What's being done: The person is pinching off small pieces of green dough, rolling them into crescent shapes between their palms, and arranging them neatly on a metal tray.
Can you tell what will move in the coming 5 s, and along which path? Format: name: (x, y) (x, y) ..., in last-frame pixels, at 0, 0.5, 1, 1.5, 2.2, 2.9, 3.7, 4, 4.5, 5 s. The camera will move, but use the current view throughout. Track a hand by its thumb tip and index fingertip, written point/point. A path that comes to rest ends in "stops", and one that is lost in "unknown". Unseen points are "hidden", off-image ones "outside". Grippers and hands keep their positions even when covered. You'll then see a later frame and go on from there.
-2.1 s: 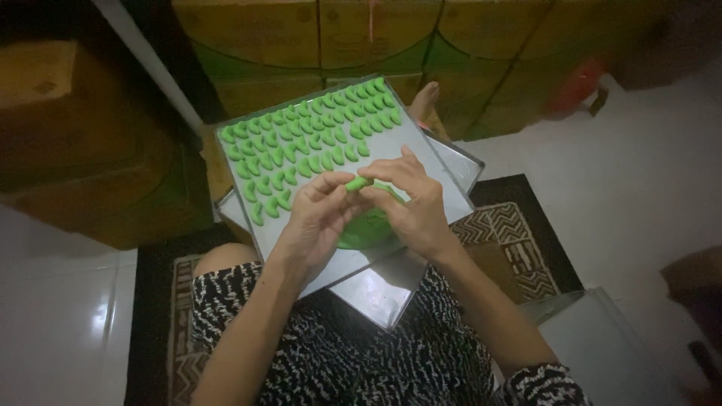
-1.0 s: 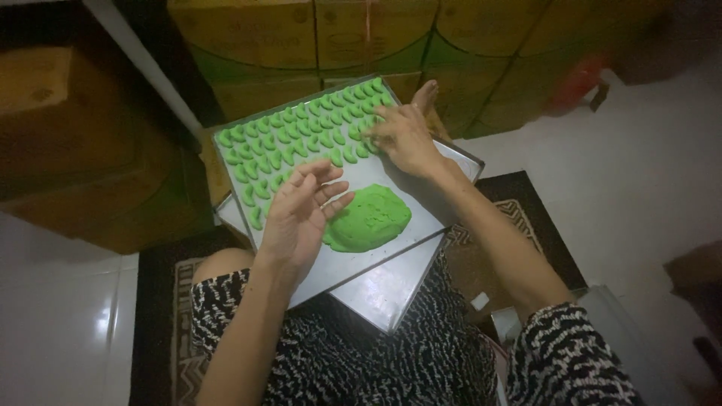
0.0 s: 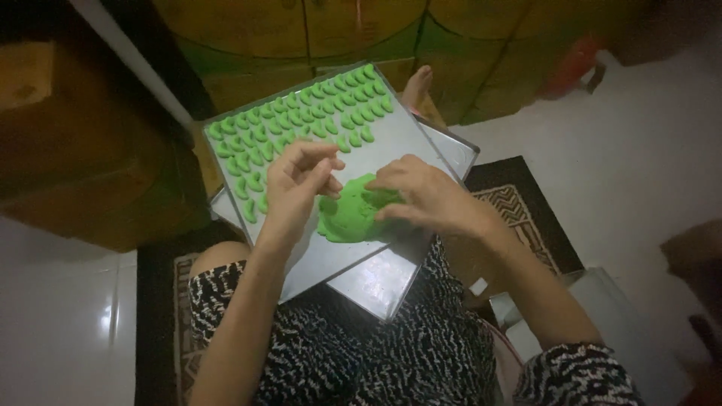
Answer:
small green dough piece: hidden hidden hidden hidden hidden (362, 173) (354, 173) (355, 175) (334, 186) (312, 197)
left hand: (328, 161)/(333, 148) (350, 180)/(358, 170) (347, 182)/(356, 174) (345, 181)/(354, 172) (344, 181)/(354, 170) (346, 174)/(353, 155) (349, 173)/(354, 164) (349, 173)/(357, 177) (257, 147)/(313, 125) (244, 147)/(312, 120)
right hand: (377, 219)/(368, 191) (381, 200)/(374, 194) (374, 201)/(375, 191) (382, 195)/(374, 186) (372, 196)/(363, 183) (363, 193)/(360, 162) (356, 175)/(350, 159) (354, 181)/(350, 162) (299, 258)/(293, 210) (307, 259)/(296, 197)

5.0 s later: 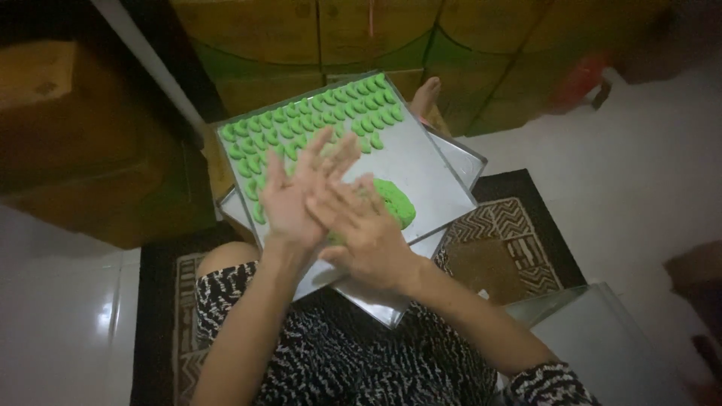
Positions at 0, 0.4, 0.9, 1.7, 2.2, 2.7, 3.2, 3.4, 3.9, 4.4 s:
small green dough piece: (322, 202) (305, 210) (307, 207) (310, 202) (346, 178) (359, 176) (395, 132) (389, 140) stops
left hand: (259, 151)/(325, 126) (253, 148)/(313, 123) (268, 153)/(334, 130) (260, 151)/(324, 127) (331, 164)/(353, 160) (348, 174)/(356, 172) (318, 158)/(331, 151) (321, 160)/(333, 153) (322, 161)/(335, 152) (336, 164)/(348, 157)
right hand: (316, 263)/(306, 201) (312, 276)/(303, 216) (312, 251)/(307, 191) (332, 208)/(329, 178) (351, 181)/(350, 167) (363, 176)/(358, 162) (403, 137)/(400, 126) (396, 138)/(389, 132) (389, 136)/(385, 130) (405, 225)/(401, 204)

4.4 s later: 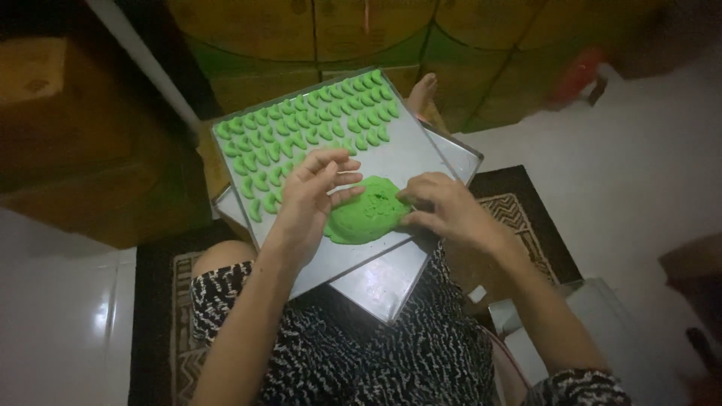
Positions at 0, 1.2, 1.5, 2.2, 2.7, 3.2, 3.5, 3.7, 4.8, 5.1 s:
left hand: (334, 160)/(346, 153) (374, 198)/(371, 165) (360, 178)/(364, 170) (362, 178)/(369, 171) (369, 188)/(372, 188) (357, 175)/(364, 161) (338, 165)/(367, 153) (292, 148)/(347, 131) (270, 153)/(335, 129) (267, 153)/(334, 126)
right hand: (404, 221)/(400, 200) (371, 185)/(373, 175) (373, 176)/(372, 170) (361, 194)/(360, 167) (376, 187)/(377, 182) (384, 187)/(383, 175) (357, 186)/(358, 170) (315, 250)/(311, 199) (303, 277)/(293, 204) (311, 281)/(297, 205)

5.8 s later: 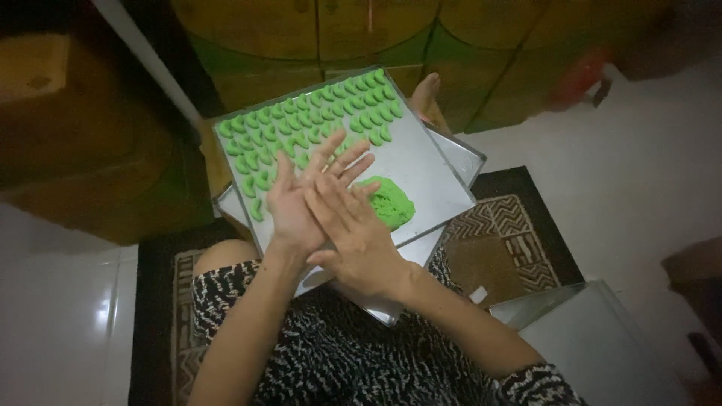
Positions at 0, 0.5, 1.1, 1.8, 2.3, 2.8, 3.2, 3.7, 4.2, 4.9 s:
small green dough piece: hidden (301, 213) (338, 189) (360, 174) (403, 129) (398, 130) (392, 130) stops
left hand: (268, 152)/(340, 130) (255, 146)/(317, 118) (300, 151)/(347, 135) (352, 171)/(359, 162) (330, 158)/(340, 147) (326, 157)/(335, 148) (327, 153)/(335, 144) (334, 156)/(345, 148) stops
right hand: (306, 267)/(305, 192) (302, 299)/(296, 221) (338, 199)/(338, 184) (365, 173)/(361, 161) (408, 127)/(408, 123) (405, 126)/(397, 124) (378, 187)/(374, 173) (362, 211)/(357, 204) (369, 199)/(362, 196) (364, 208)/(361, 198)

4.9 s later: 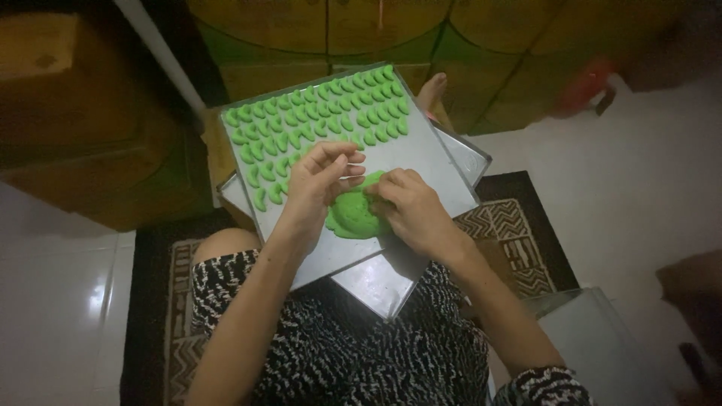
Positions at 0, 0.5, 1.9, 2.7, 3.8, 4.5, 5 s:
small green dough piece: hidden (383, 196) (370, 185) (379, 181) hidden hidden hidden
left hand: (346, 155)/(355, 146) (346, 156)/(355, 148) (367, 172)/(369, 178) (377, 189)/(381, 184) (294, 138)/(349, 126) (266, 136)/(333, 116) (281, 144)/(347, 127)
right hand: (372, 204)/(368, 194) (384, 202)/(377, 188) (363, 198)/(364, 170) (385, 179)/(384, 174) (315, 240)/(317, 200) (316, 270)/(315, 204) (311, 254)/(311, 190)

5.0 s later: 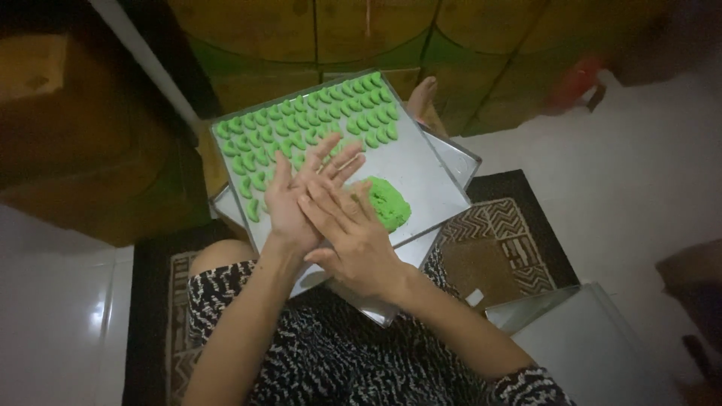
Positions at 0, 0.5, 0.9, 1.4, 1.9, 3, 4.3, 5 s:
small green dough piece: hidden (302, 214) (300, 216) (298, 219) hidden (358, 179) (405, 129) (411, 126)
left hand: (269, 153)/(334, 133) (246, 149)/(308, 120) (257, 148)/(325, 125) (251, 148)/(316, 122) (269, 152)/(339, 134) (345, 170)/(354, 172) (344, 176)/(357, 165) (268, 146)/(291, 138)
right hand: (301, 262)/(300, 197) (301, 291)/(300, 219) (299, 286)/(296, 211) (300, 308)/(296, 228) (299, 280)/(292, 205) (362, 183)/(355, 164) (406, 133)/(406, 115) (377, 177)/(377, 156)

